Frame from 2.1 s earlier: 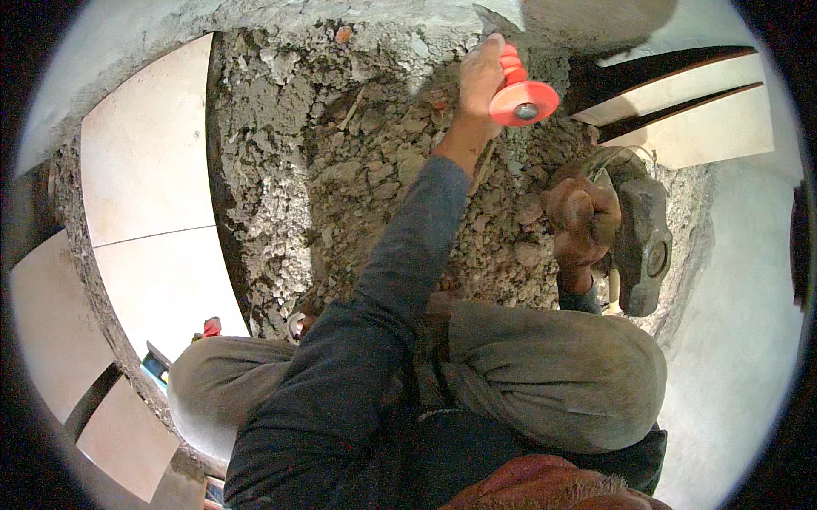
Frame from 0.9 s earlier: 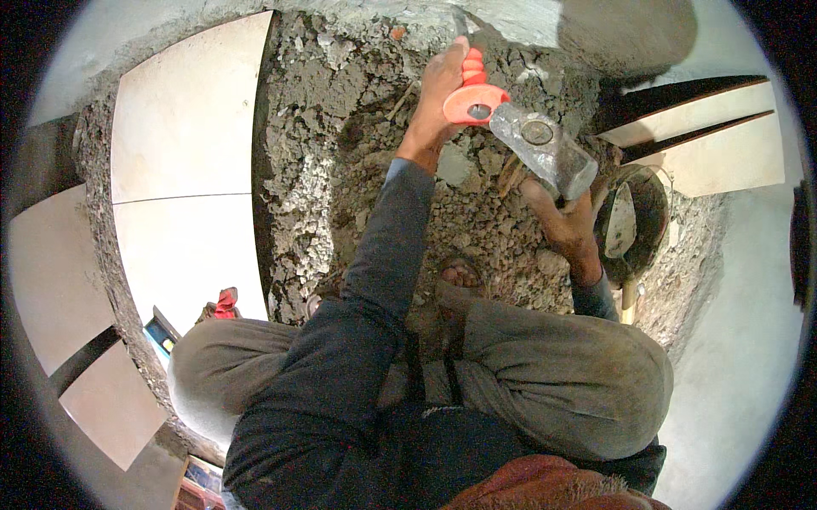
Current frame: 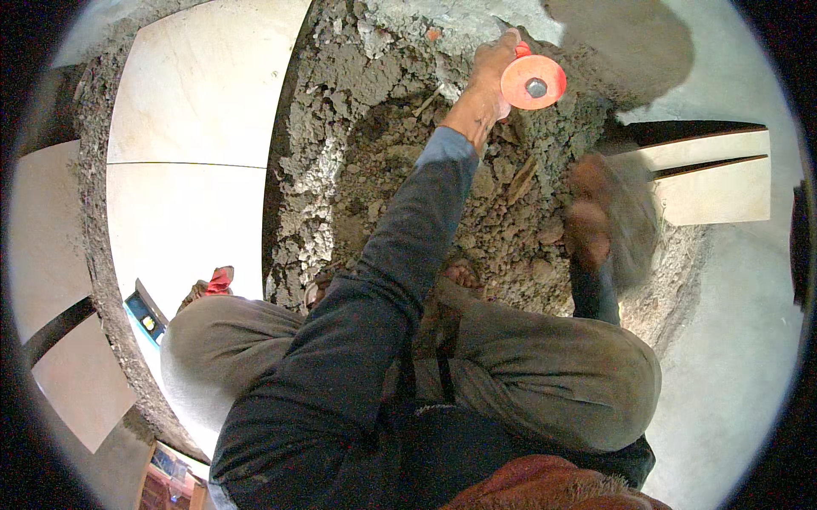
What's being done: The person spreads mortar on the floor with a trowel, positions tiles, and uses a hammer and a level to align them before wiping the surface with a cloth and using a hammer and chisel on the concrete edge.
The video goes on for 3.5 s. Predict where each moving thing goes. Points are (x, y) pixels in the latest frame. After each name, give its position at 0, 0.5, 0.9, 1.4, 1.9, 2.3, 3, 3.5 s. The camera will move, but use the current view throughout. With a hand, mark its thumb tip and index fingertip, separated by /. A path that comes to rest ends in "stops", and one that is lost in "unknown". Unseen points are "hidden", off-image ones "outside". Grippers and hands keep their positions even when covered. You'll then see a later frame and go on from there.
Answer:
chisel with red grip and hand guard: (525, 64) (544, 61) (549, 54) (554, 78) (551, 60) (532, 46) (556, 30) (551, 38)
club hammer with wooden handle: (623, 219) (636, 197) (709, 212) (693, 155) (726, 216) (634, 116) (745, 187) (678, 133)
left hand: (516, 33)/(521, 47) (529, 28)/(540, 44) (521, 23)/(536, 35) (532, 42)/(547, 60) (524, 26)/(540, 39) (510, 24)/(524, 43) (530, 8)/(552, 22) (521, 18)/(538, 30)
right hand: (584, 189)/(579, 182) (587, 169)/(585, 165) (715, 248)/(657, 174) (697, 164)/(655, 165) (723, 254)/(681, 193) (621, 135)/(603, 142) (743, 213)/(698, 174) (679, 149)/(636, 144)

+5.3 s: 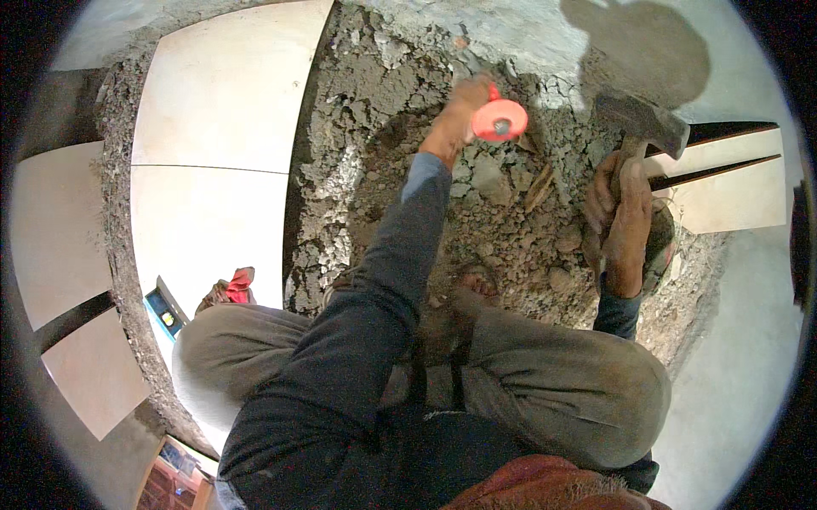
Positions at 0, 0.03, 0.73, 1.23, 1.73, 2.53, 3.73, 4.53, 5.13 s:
chisel with red grip and hand guard: (492, 102) (502, 113) (319, 91) (277, 108) (372, 134) (392, 164) (455, 206) (478, 245) hidden
club hammer with wooden handle: (637, 134) (637, 135) (530, 177) (657, 191) (497, 192) (599, 187) (540, 226) (552, 272) (665, 183)
left hand: (499, 90)/(489, 94) (507, 97)/(496, 101) (306, 68)/(328, 74) (247, 89)/(277, 88) (388, 114)/(380, 118) (405, 142)/(391, 146) (461, 173)/(460, 188) (487, 214)/(486, 224) (480, 281)/(478, 260)
right hand: (635, 159)/(611, 164) (634, 159)/(612, 163) (526, 206)/(529, 192) (613, 209)/(595, 191) (498, 226)/(496, 223) (583, 210)/(571, 200) (534, 252)/(541, 253) (540, 288)/(536, 288) (632, 202)/(624, 200)

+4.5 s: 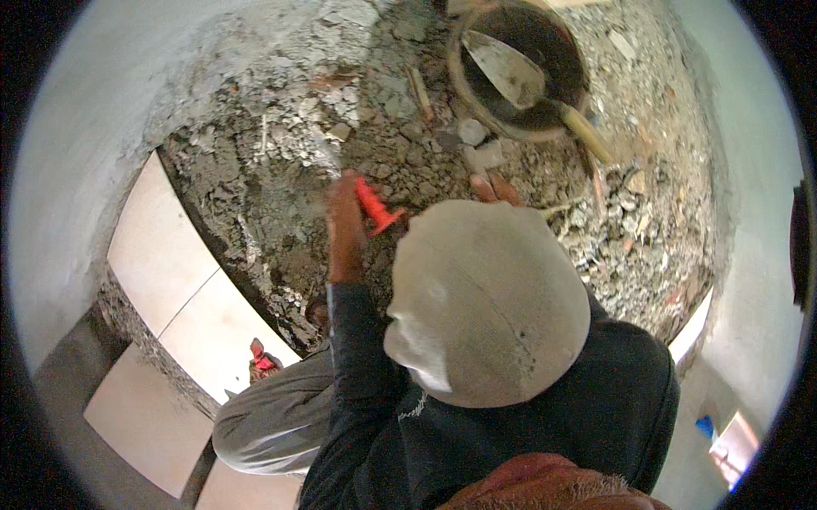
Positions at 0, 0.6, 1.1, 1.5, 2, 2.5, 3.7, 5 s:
club hammer with wooden handle: (470, 154) outside (385, 3) (346, 75) (398, 122) (385, 114) (403, 335) (410, 376)
left hand: (345, 172)/(360, 177) (334, 244)/(331, 226) (214, 359)/(202, 334) (311, 382)/(301, 339) (286, 359)/(274, 316) (262, 409)/(267, 391) (602, 489)/(591, 473) (665, 408)/(654, 404)
right hand: (466, 179)/(474, 178) (387, 45)/(395, 48) (379, 44)/(381, 43) (385, 110)/(368, 100) (431, 136)/(433, 118) (396, 131)/(401, 108) (440, 345)/(443, 314) (434, 376)/(429, 352)

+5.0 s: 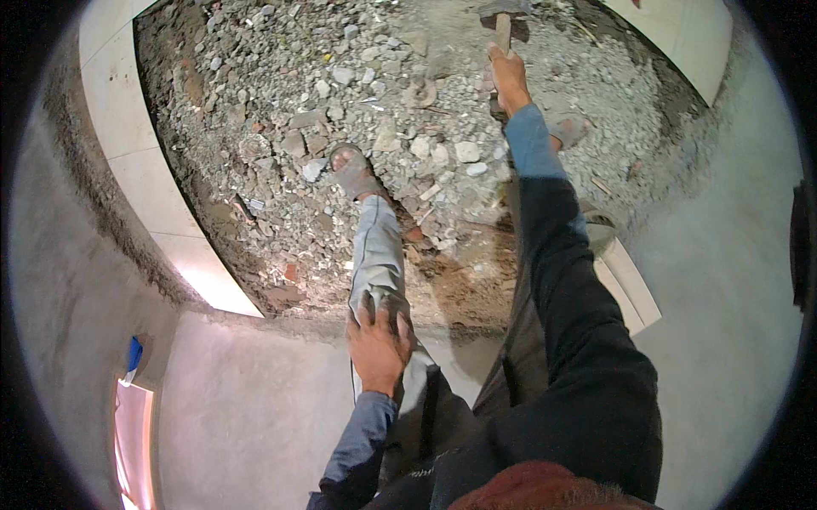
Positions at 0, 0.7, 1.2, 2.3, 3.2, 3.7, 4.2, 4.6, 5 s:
club hammer with wooden handle: (503, 25) (545, 24) (613, 63) hidden hidden hidden hidden hidden hidden
left hand: (398, 322)/(384, 304) (394, 314)/(380, 295) (393, 321)/(384, 303) (395, 290)/(382, 270) (431, 375)/(428, 353) (383, 491)/(376, 455) (448, 364)/(462, 353) (262, 373)/(268, 363) (169, 360)/(175, 348)
right hand: (495, 49)/(501, 57) (524, 37)/(525, 46) (525, 61)/(530, 70) (486, 129)/(494, 110) (773, 264)/(759, 254) (764, 241)/(750, 228) unknown

